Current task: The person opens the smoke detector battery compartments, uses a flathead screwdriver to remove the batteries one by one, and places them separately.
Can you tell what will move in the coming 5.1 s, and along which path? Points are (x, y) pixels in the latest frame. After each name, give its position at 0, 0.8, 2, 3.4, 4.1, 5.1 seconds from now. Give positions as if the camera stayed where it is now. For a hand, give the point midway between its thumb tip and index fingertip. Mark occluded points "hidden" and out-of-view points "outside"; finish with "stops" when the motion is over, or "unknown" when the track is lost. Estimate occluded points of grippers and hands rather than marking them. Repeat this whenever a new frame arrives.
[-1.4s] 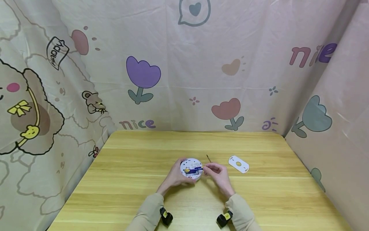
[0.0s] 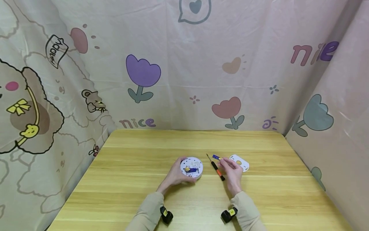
right hand: (219, 161) (219, 164) (218, 167) (218, 167) (217, 162) (202, 166)

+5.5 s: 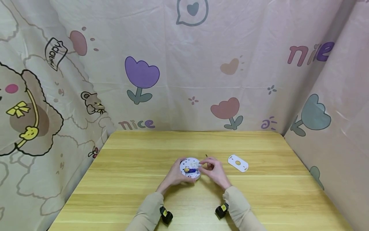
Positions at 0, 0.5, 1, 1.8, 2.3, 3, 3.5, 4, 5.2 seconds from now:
blue and yellow battery: (191, 171) (191, 171) (191, 171) (190, 170) (190, 170) (192, 172) (191, 172) (190, 170) (197, 163)
right hand: (196, 168) (192, 171) (190, 172) (188, 173) (187, 173) (190, 172) (191, 173) (190, 174) (199, 164)

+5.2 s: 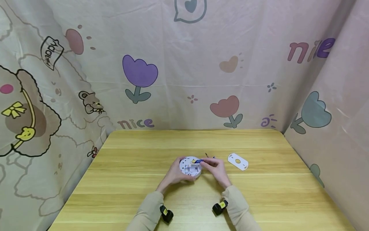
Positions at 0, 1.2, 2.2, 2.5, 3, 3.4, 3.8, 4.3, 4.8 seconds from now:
blue and yellow battery: (197, 162) (213, 154) (220, 157) (221, 157) (219, 158) stops
right hand: (198, 163) (213, 158) (221, 160) stops

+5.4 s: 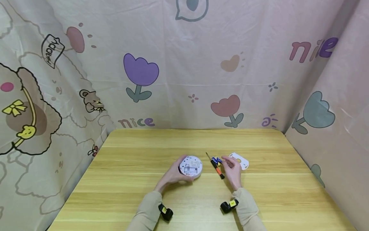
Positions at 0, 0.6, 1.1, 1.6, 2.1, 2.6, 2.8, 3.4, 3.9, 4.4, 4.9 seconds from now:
right hand: (220, 161) (220, 161) (218, 159) (197, 164) (196, 167) (196, 169) (196, 170) (196, 169) (212, 158) (241, 153) (241, 161)

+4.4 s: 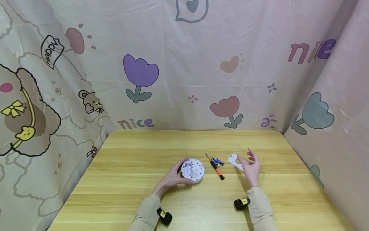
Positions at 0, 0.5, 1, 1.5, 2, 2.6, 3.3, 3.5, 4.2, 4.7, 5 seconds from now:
white oval cover plate: (237, 161) (237, 161) (239, 161) (238, 162) (239, 162) (239, 162) (238, 164) (238, 163) (238, 162) (234, 159) (227, 158)
right hand: (241, 153) (241, 161) (239, 164) (239, 165) (239, 165) (238, 165) (238, 165) (238, 165) (238, 165) (234, 162) (227, 162)

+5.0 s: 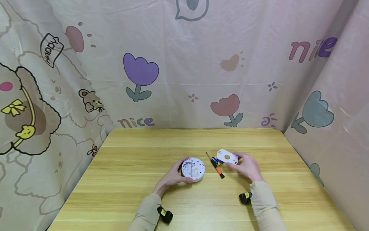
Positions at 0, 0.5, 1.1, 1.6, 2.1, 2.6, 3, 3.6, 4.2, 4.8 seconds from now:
white oval cover plate: (227, 157) (215, 159) (207, 162) (201, 164) (197, 166) (195, 167) stops
right hand: (227, 161) (215, 162) (207, 165) (200, 168) (196, 169) stops

